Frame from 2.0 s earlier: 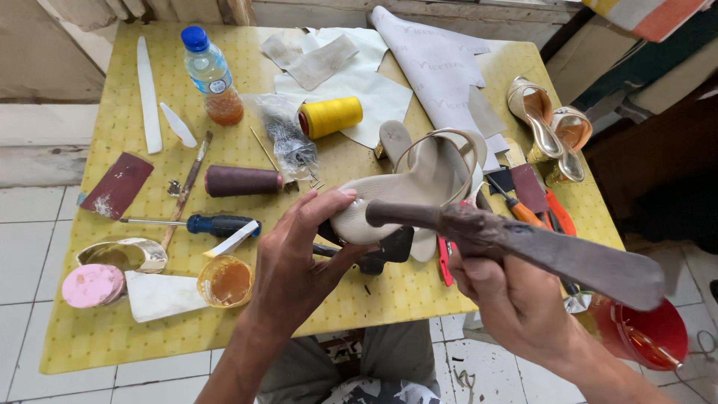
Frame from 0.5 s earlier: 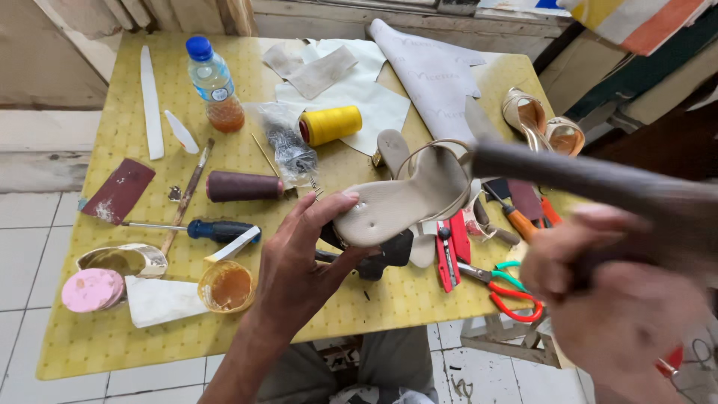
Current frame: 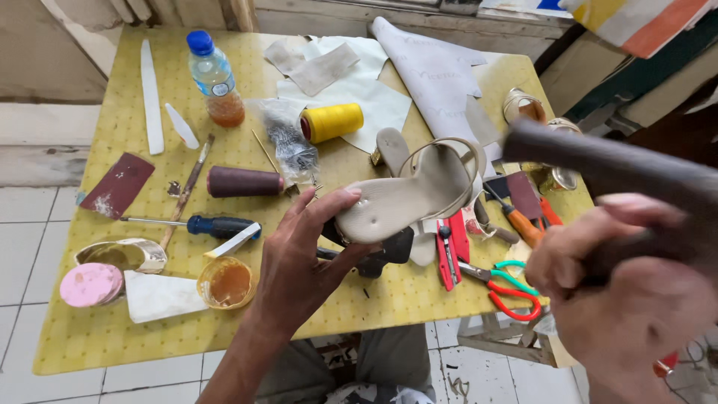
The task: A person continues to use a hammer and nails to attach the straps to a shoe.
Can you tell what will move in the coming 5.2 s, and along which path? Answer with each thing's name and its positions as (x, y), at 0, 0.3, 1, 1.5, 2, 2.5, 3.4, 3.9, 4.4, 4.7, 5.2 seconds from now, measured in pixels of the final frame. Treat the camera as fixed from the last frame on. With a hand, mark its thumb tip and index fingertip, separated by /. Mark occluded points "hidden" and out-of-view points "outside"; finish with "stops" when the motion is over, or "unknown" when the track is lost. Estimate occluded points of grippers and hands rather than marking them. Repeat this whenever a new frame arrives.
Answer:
beige sandal with jeweled gold heel: (411, 196) (410, 191) (391, 192) (363, 181) (355, 166) (368, 164) (397, 185) (407, 197) (406, 190) (404, 191) (402, 185)
dark metal cobbler's hammer: (656, 196) (514, 223) (477, 236) hidden hidden hidden hidden hidden hidden hidden hidden
left hand: (377, 252)/(351, 203) (377, 252)/(349, 204) (376, 247)/(349, 199) (349, 227)/(353, 218) (344, 204)/(348, 196) (349, 216)/(352, 196) (370, 237)/(354, 209) (380, 249)/(344, 222) (376, 244)/(346, 225) (382, 244)/(351, 216) (383, 242)/(351, 210)
right hand: (597, 272)/(562, 238) (500, 259)/(477, 252) (495, 263)/(495, 231) (398, 223)/(395, 197) (313, 193)/(300, 180) (315, 186)/(321, 188) (418, 210)/(407, 210) (453, 285)/(445, 270) (381, 242)/(376, 241) (374, 240)/(371, 235) (372, 235)/(372, 231)

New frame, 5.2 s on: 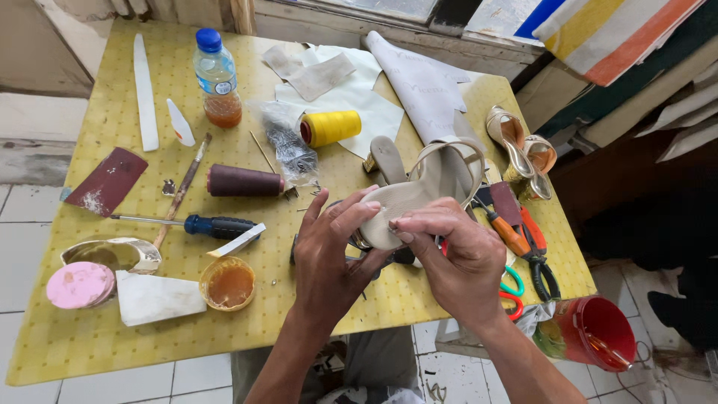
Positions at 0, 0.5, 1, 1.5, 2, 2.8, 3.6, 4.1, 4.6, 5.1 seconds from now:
beige sandal with jeweled gold heel: (424, 191) (424, 191) (419, 190) (425, 188) (439, 204) (432, 201) (435, 196) (429, 189) (432, 189) (428, 196)
dark metal cobbler's hammer: hidden hidden hidden hidden (481, 252) (464, 214) (599, 247) (559, 241) (527, 236) (565, 235)
small metal nail: (392, 226) (392, 226) (390, 221) (396, 224) (407, 230) (404, 228) hidden hidden hidden (398, 224)
left hand: (401, 244)/(377, 212) (402, 242)/(379, 210) (403, 239)/(378, 204) (405, 245)/(378, 206) (397, 247)/(385, 208) (404, 245)/(386, 216) (403, 244)/(405, 230) (401, 243)/(401, 230) (401, 243)/(402, 232) (416, 246)/(393, 212)
right hand: (397, 236)/(398, 232) (400, 234)/(400, 232) (402, 230)/(395, 223) (407, 231)/(404, 218) (519, 246)/(528, 230) (473, 242)/(474, 228) (571, 274)/(540, 286) (520, 273)/(501, 271) (507, 277)/(497, 273) (541, 272)/(509, 279)

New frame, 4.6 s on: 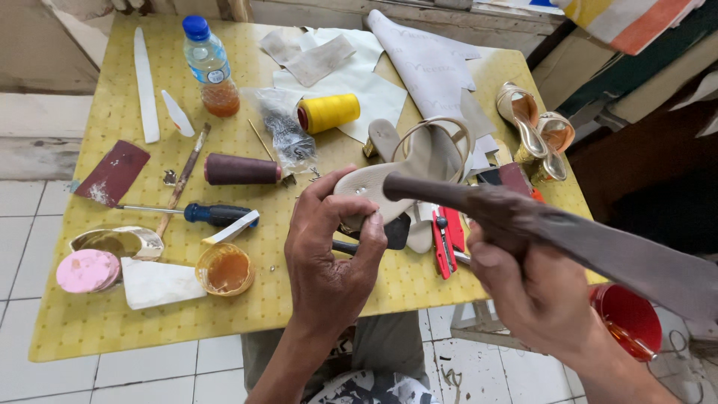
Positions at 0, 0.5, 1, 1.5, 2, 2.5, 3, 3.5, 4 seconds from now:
beige sandal with jeweled gold heel: (404, 171) (403, 178) (402, 177) (401, 181) (405, 174) (409, 177) (412, 176) (415, 245) (403, 280)
dark metal cobbler's hammer: (510, 218) (547, 216) (518, 225) (588, 241) (456, 226) (460, 226) (460, 225) (598, 190) (489, 216)
left hand: (374, 228)/(373, 217) (393, 231)/(365, 196) (385, 232)/(346, 193) (386, 232)/(346, 195) (385, 233)/(345, 196) (384, 232)/(343, 195) (383, 234)/(342, 196) (361, 230)/(347, 173) (336, 230)/(348, 184)
right hand: (487, 261)/(480, 257) (518, 255)/(490, 263) (491, 257)/(470, 258) (516, 269)/(498, 248) (453, 255)/(447, 259) (442, 265)/(443, 263) (443, 262)/(435, 257) (555, 233)/(535, 217) (486, 249)/(470, 231)

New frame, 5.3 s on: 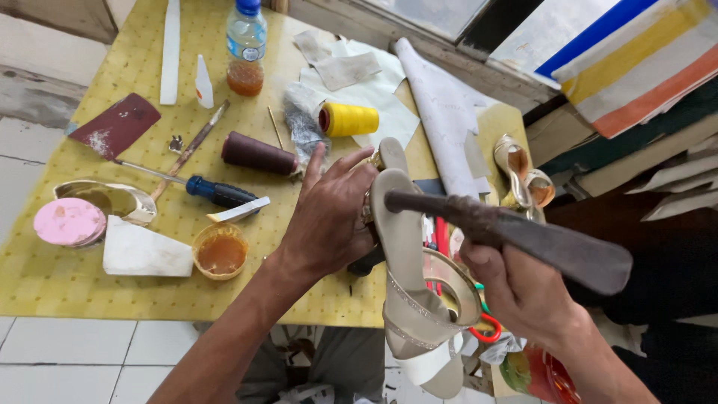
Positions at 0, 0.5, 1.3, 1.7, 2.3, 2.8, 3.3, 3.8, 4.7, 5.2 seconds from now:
beige sandal with jeweled gold heel: (415, 286) (412, 285) (417, 280) (430, 266) (421, 377) outside outside outside outside outside
dark metal cobbler's hammer: (488, 224) (480, 224) (520, 219) (501, 218) (455, 250) stops
left hand: (377, 225)/(381, 186) (379, 226)/(379, 187) (380, 225)/(379, 190) (383, 224)/(384, 186) (392, 330)/(399, 340) outside outside outside outside outside
right hand: (479, 254)/(472, 267) (466, 253)/(478, 274) (520, 242)/(498, 276) (498, 234)/(494, 208) (434, 401)/(449, 305) outside/(338, 383) outside/(333, 378) outside/(312, 383) outside/(322, 394) (367, 397)/(345, 394)

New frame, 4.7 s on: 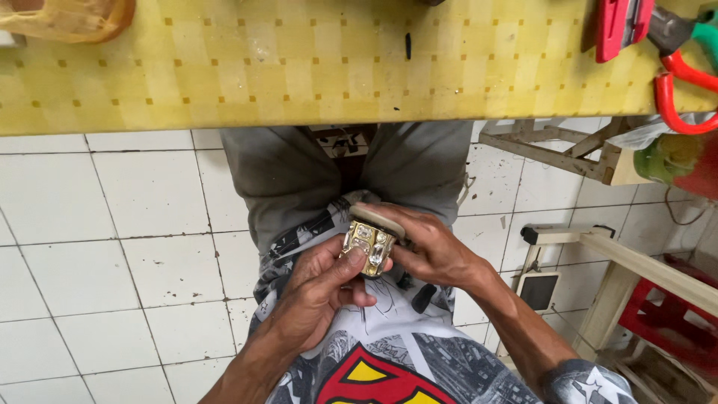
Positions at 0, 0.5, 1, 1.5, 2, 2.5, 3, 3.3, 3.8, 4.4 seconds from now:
beige sandal with jeweled gold heel: (372, 236) (400, 236) (406, 233) (446, 239) (419, 234) (382, 266) (352, 276) (339, 253) (307, 267) (337, 238)
left hand: (364, 260)/(382, 253) (405, 258)/(412, 252) (416, 255)/(419, 254) (363, 285)/(337, 225) (281, 298)/(311, 268) (215, 340)/(256, 311) (162, 312)/(207, 302) (138, 210)/(192, 211) (107, 229)/(154, 215) (162, 219)/(177, 203)
right hand: (388, 248)/(361, 213) (428, 228)/(396, 212) (431, 221)/(403, 208) (555, 208)/(521, 191) (578, 169)/(540, 149) (557, 206)/(492, 198) (541, 251)/(488, 224) (496, 305)/(477, 257) (445, 317)/(423, 282) (465, 224)/(412, 209)

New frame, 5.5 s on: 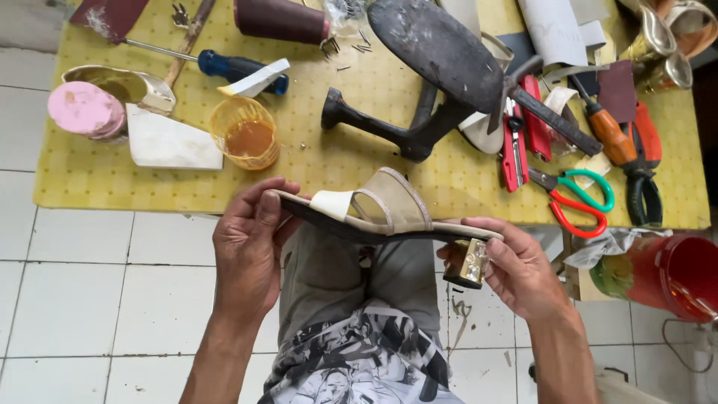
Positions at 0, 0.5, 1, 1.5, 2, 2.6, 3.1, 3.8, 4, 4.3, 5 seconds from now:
beige sandal with jeweled gold heel: (384, 221) (372, 233) (356, 246) (355, 266) (359, 265) (356, 267) (342, 257) (344, 262) (342, 264) (342, 265) (342, 259)
left hand: (271, 201)/(279, 188) (252, 226)/(269, 191) (283, 239)/(262, 202) (273, 269)/(272, 257) (284, 267)/(301, 266) (297, 250)/(323, 259) (287, 252)/(313, 256) (305, 255)/(334, 259) (295, 259)/(319, 262) stops
right hand: (494, 250)/(469, 230) (479, 280)/(472, 257) (452, 289)/(432, 271) (434, 271)/(409, 262) (422, 271)/(400, 251) (415, 274)/(394, 250) (391, 274)/(372, 239) (387, 278)/(366, 241) (388, 275)/(368, 240) (386, 277)/(368, 240) (375, 283)/(366, 234)

